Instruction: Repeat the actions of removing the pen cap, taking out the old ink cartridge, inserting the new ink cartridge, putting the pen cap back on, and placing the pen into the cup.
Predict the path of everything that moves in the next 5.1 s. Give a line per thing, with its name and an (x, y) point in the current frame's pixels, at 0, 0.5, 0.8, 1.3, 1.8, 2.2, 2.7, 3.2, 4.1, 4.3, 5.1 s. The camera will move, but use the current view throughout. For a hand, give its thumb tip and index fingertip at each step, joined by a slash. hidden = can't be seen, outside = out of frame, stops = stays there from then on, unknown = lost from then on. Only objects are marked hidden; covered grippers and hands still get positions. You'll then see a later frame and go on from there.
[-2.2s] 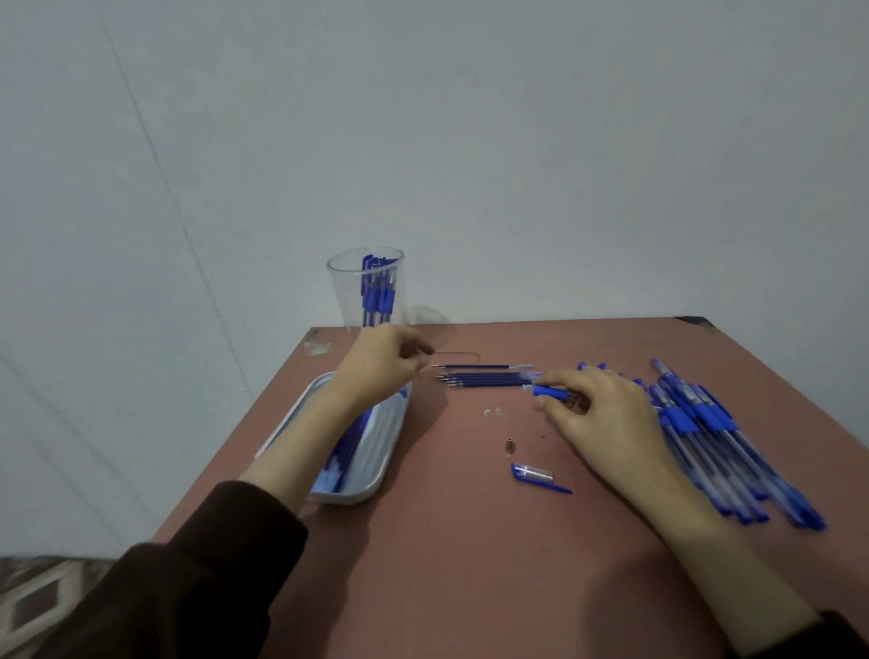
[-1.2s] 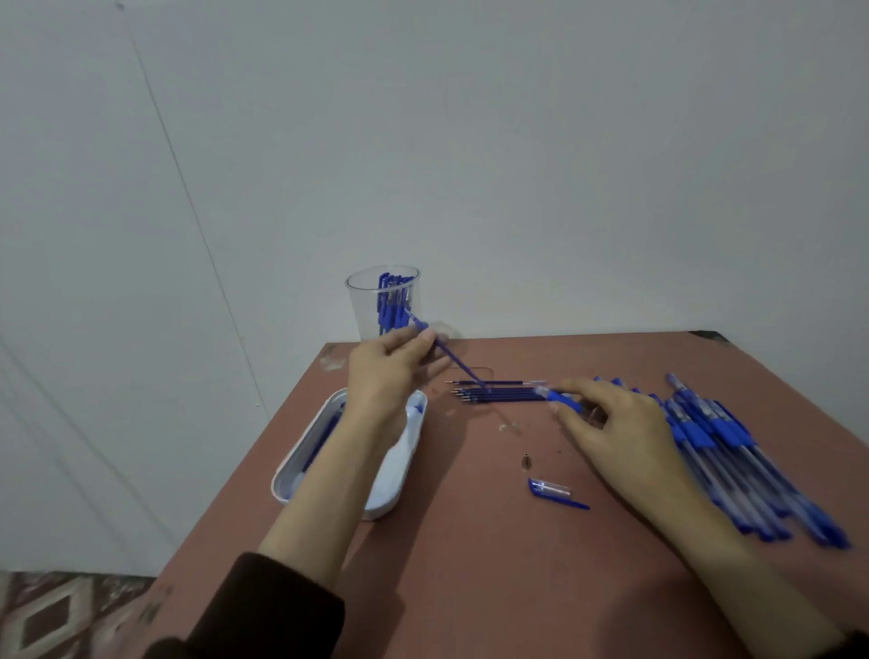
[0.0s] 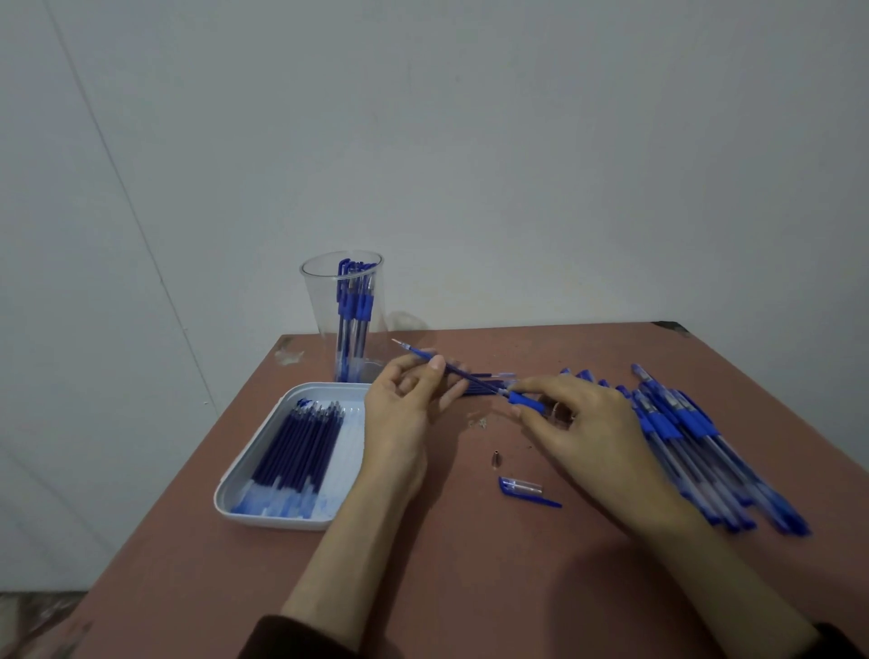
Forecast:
blue gel pen: (535, 405) (574, 401) (564, 393) (540, 400) (533, 402) (537, 401) (536, 403) (535, 402) (530, 403) (532, 407) (550, 393)
clear pen cap with blue clip: (525, 490) (525, 490) (525, 490) (525, 490) (525, 490) (525, 490) (525, 490) (525, 490) (525, 490) (525, 490) (469, 391)
small metal pen tip: (496, 461) (502, 456) (501, 442) (484, 383) (494, 382) (497, 365) (490, 382) (493, 383) (490, 377) (488, 381) hidden
left hand: (444, 358)/(443, 352) (509, 451)/(519, 435) (504, 438)/(514, 424) (479, 386)/(475, 360) (492, 382)/(489, 352) (497, 380)/(484, 352) (493, 389)/(483, 352) (495, 383)/(488, 350) (495, 379)/(500, 379) (496, 381)/(502, 377) (481, 404)/(480, 385)
right hand: (513, 406)/(507, 388) (550, 361)/(541, 354) (542, 367)/(533, 359) (516, 400)/(509, 385) (506, 396)/(495, 386) (513, 385)/(499, 383) (504, 400)/(494, 390) (504, 397)/(495, 385) (504, 395)/(491, 383) (502, 397)/(488, 391) (532, 396)/(519, 382)

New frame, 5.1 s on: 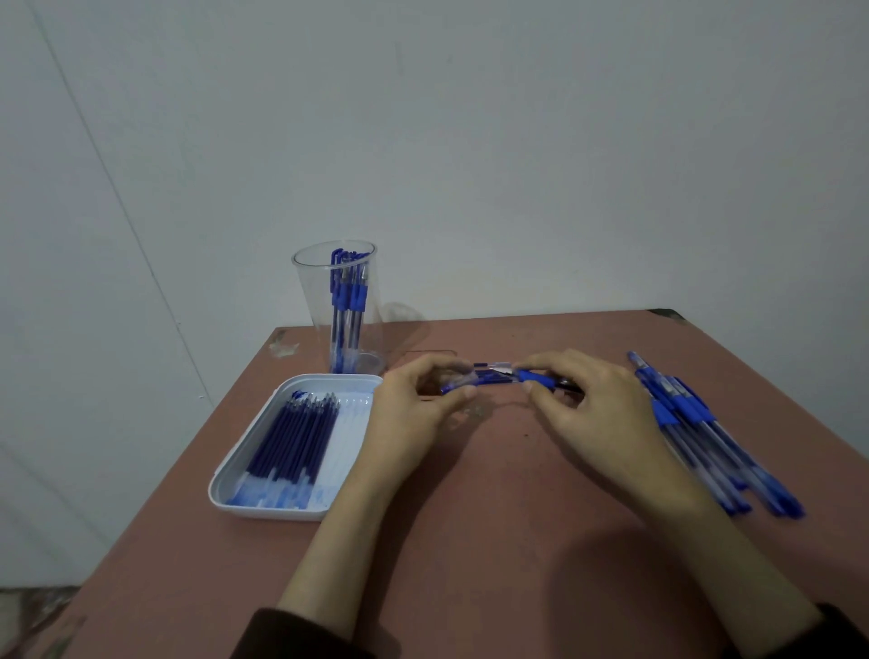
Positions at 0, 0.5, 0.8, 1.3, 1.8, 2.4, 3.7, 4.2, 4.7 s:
blue gel pen: (546, 380) (531, 393) (529, 394) (524, 399) (320, 204) (351, 294) hidden hidden hidden
clear pen cap with blue clip: (464, 380) (481, 393) (481, 392) (475, 395) hidden hidden hidden hidden hidden
blue gel pen: hidden hidden hidden hidden hidden hidden (728, 445) (731, 441) (645, 362)
left hand: (476, 393)/(476, 374) (494, 406)/(488, 379) (497, 403)/(484, 393) (492, 405)/(482, 392) (282, 166)/(267, 139) (359, 244)/(354, 234) (477, 392)/(491, 378) (479, 389)/(497, 378) (463, 380)/(476, 364)
right hand: (527, 384)/(515, 371) (516, 396)/(506, 381) (513, 394)/(510, 396) (505, 395)/(502, 395) (491, 400)/(479, 365) (488, 409)/(477, 384) (695, 404)/(726, 419) (693, 398)/(723, 401) (603, 346)/(603, 340)

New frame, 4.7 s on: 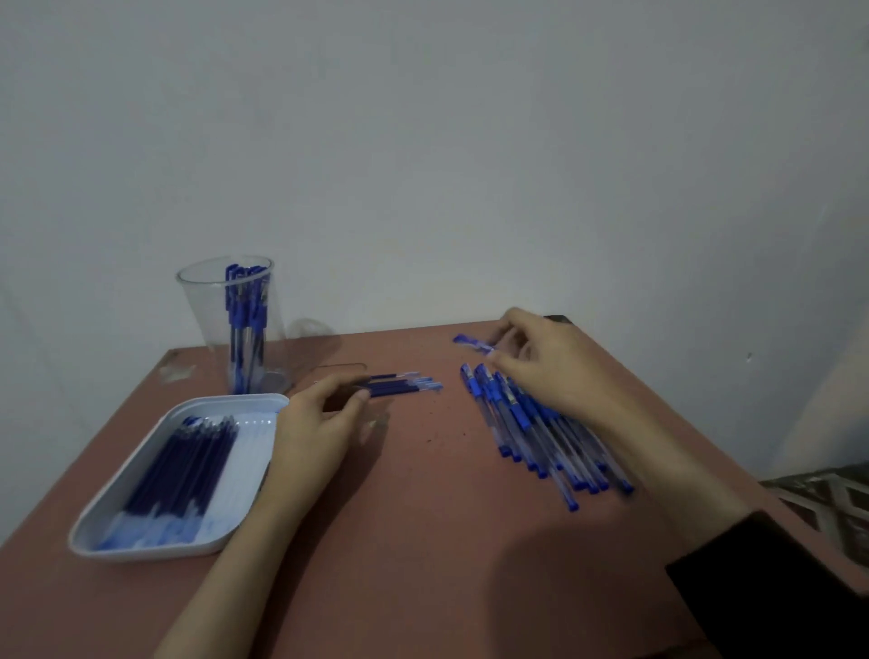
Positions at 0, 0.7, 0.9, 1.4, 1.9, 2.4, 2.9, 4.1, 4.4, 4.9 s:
blue gel pen: (523, 364) (421, 403) (426, 399) (453, 373) (413, 421) (406, 391) (408, 393) (433, 387) (432, 389) (447, 383)
clear pen cap with blue clip: (470, 342) (373, 395) (373, 392) (411, 451) (415, 465) stops
small metal pen tip: hidden hidden hidden (414, 349) (368, 365) (370, 365) (366, 376) (393, 444) stops
used ink cartridge: hidden hidden hidden hidden hidden hidden hidden (389, 377) (377, 390) (337, 370)
left hand: (365, 392)/(377, 375) (353, 377)/(366, 366) (372, 385)/(381, 372) (405, 435)/(404, 435) (375, 372)/(396, 366) (362, 362)/(372, 349) (370, 376)/(367, 352) (391, 412)/(391, 383) (362, 389)/(366, 372) (301, 384)/(311, 376)
right hand: (488, 351)/(489, 346) (380, 399)/(369, 382) (381, 395)/(371, 375) (430, 369)/(430, 360) (384, 383)/(375, 414) (377, 383)/(372, 380) (380, 392)/(375, 381) (409, 383)/(406, 375) (410, 392)/(404, 380) (434, 384)/(428, 373)

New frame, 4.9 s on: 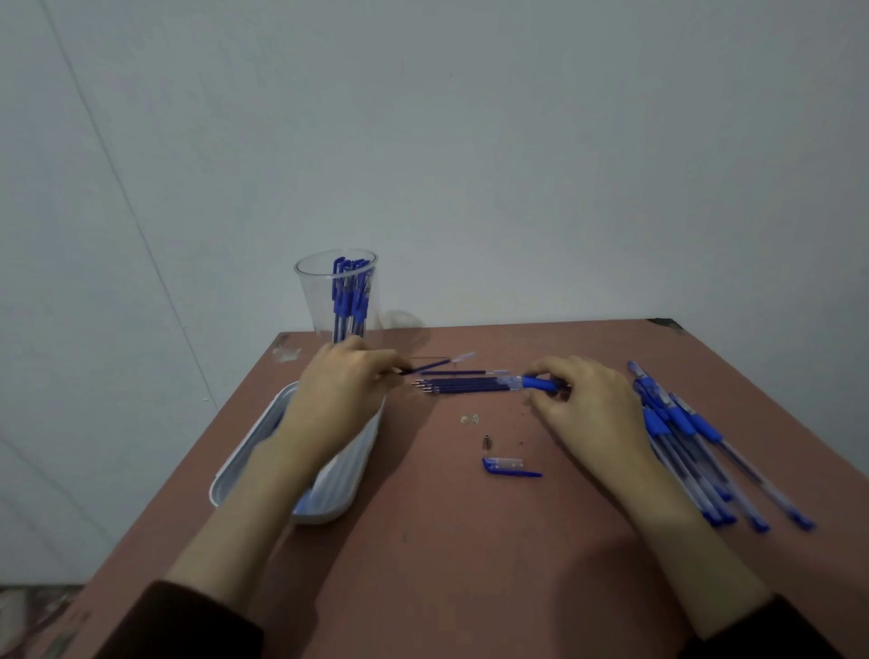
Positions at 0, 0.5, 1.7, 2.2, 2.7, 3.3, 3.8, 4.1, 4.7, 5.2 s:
blue gel pen: (546, 386) (542, 388) (523, 399) (526, 387) (542, 388) (531, 395) (557, 381) (562, 387) (529, 391) (513, 395)
small metal pen tip: (487, 443) (487, 443) (487, 443) (487, 443) (487, 443) (487, 443) (497, 442) (489, 425) (474, 374) (476, 354)
used ink cartridge: (434, 364) (466, 369) hidden hidden hidden hidden hidden hidden hidden hidden
blue ink cartridge: hidden hidden (329, 443) (409, 344) (435, 356) (452, 362) hidden hidden hidden hidden
left hand: (400, 375)/(409, 368) (437, 358)/(445, 357) (330, 422)/(308, 423) (386, 320)/(388, 322) (421, 348)/(407, 342) (445, 355)/(433, 348) (496, 443)/(508, 432) (489, 423)/(501, 415) (481, 379)/(481, 364) (489, 365)/(483, 344)
right hand: (532, 386)/(525, 374) (527, 387)/(517, 372) (508, 402)/(499, 389) (506, 386)/(505, 375) (519, 385)/(512, 377) (502, 391)/(500, 373) (545, 341)/(525, 333) (537, 345)/(524, 340) (501, 388)/(495, 376) (489, 372)/(471, 377)

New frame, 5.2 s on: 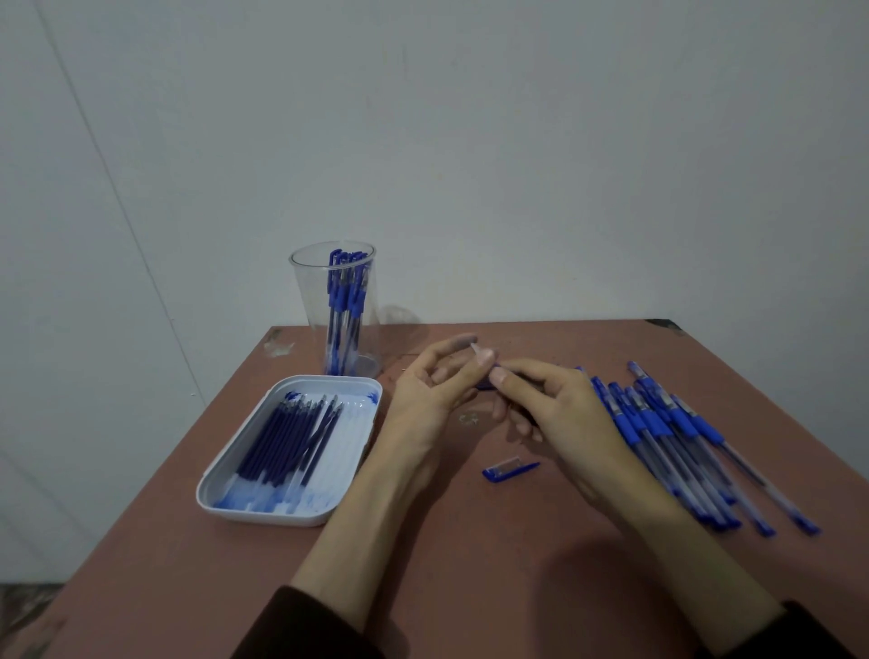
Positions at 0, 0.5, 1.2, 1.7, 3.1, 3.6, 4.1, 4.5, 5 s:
blue gel pen: (516, 394) (519, 392) (544, 403) (540, 379) (496, 372) (295, 156) (346, 301) hidden hidden
clear pen cap with blue clip: (508, 470) (508, 470) (508, 470) (463, 389) (467, 349) (256, 88) hidden hidden hidden
small metal pen tip: (478, 351) (488, 349) (510, 335) (493, 365) hidden hidden hidden hidden hidden
left hand: (493, 362)/(485, 341) (494, 347)/(496, 350) (512, 375)/(511, 361) (482, 396)/(482, 382) (483, 370)/(472, 342) (278, 119)/(257, 93) (346, 248)/(352, 239) (376, 238)/(387, 229) (486, 404)/(502, 386)
right hand: (492, 370)/(473, 375) (498, 364)/(480, 364) (516, 359)/(499, 367) (519, 377)/(507, 359) (497, 377)/(487, 362) (491, 396)/(475, 374) (492, 396)/(479, 377) (501, 392)/(482, 375) (722, 404)/(711, 398)

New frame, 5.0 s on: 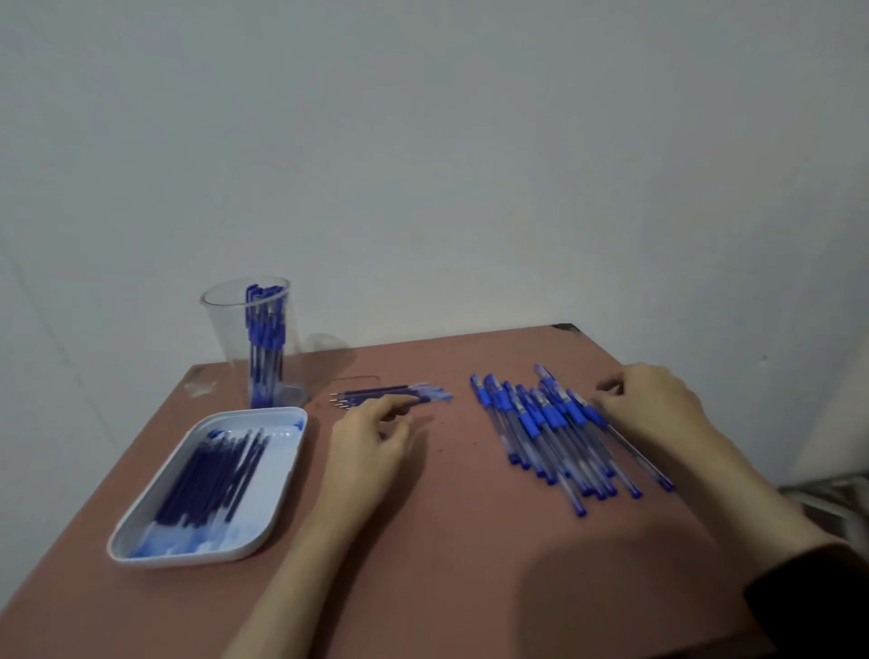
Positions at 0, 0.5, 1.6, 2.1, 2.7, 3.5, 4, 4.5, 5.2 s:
blue gel pen: (627, 443) (570, 379) (441, 423) (455, 395) (420, 441) (415, 412) (430, 412) (439, 395) (436, 408)
clear pen cap with blue clip: hidden (532, 344) (383, 419) (431, 480) stops
small metal pen tip: hidden hidden hidden (422, 366) (379, 394) (386, 393) (349, 387) (414, 458) (413, 459)
used ink cartridge: hidden hidden hidden hidden hidden hidden (396, 395) (417, 372) (393, 394)
left hand: (405, 419)/(418, 400) (373, 407)/(387, 388) (386, 410)/(396, 399) (424, 461)/(426, 456) (389, 382)/(405, 393) (387, 388)/(387, 369) (355, 375)/(362, 392) (409, 462)/(427, 431) (378, 390)/(381, 385)
right hand: (603, 394)/(597, 389) (553, 370)/(555, 356) (397, 422)/(406, 398) (438, 389)/(442, 385) (400, 405)/(382, 426) (401, 409)/(394, 408) (414, 413)/(411, 402) (428, 392)/(426, 384) (424, 411)/(419, 401)

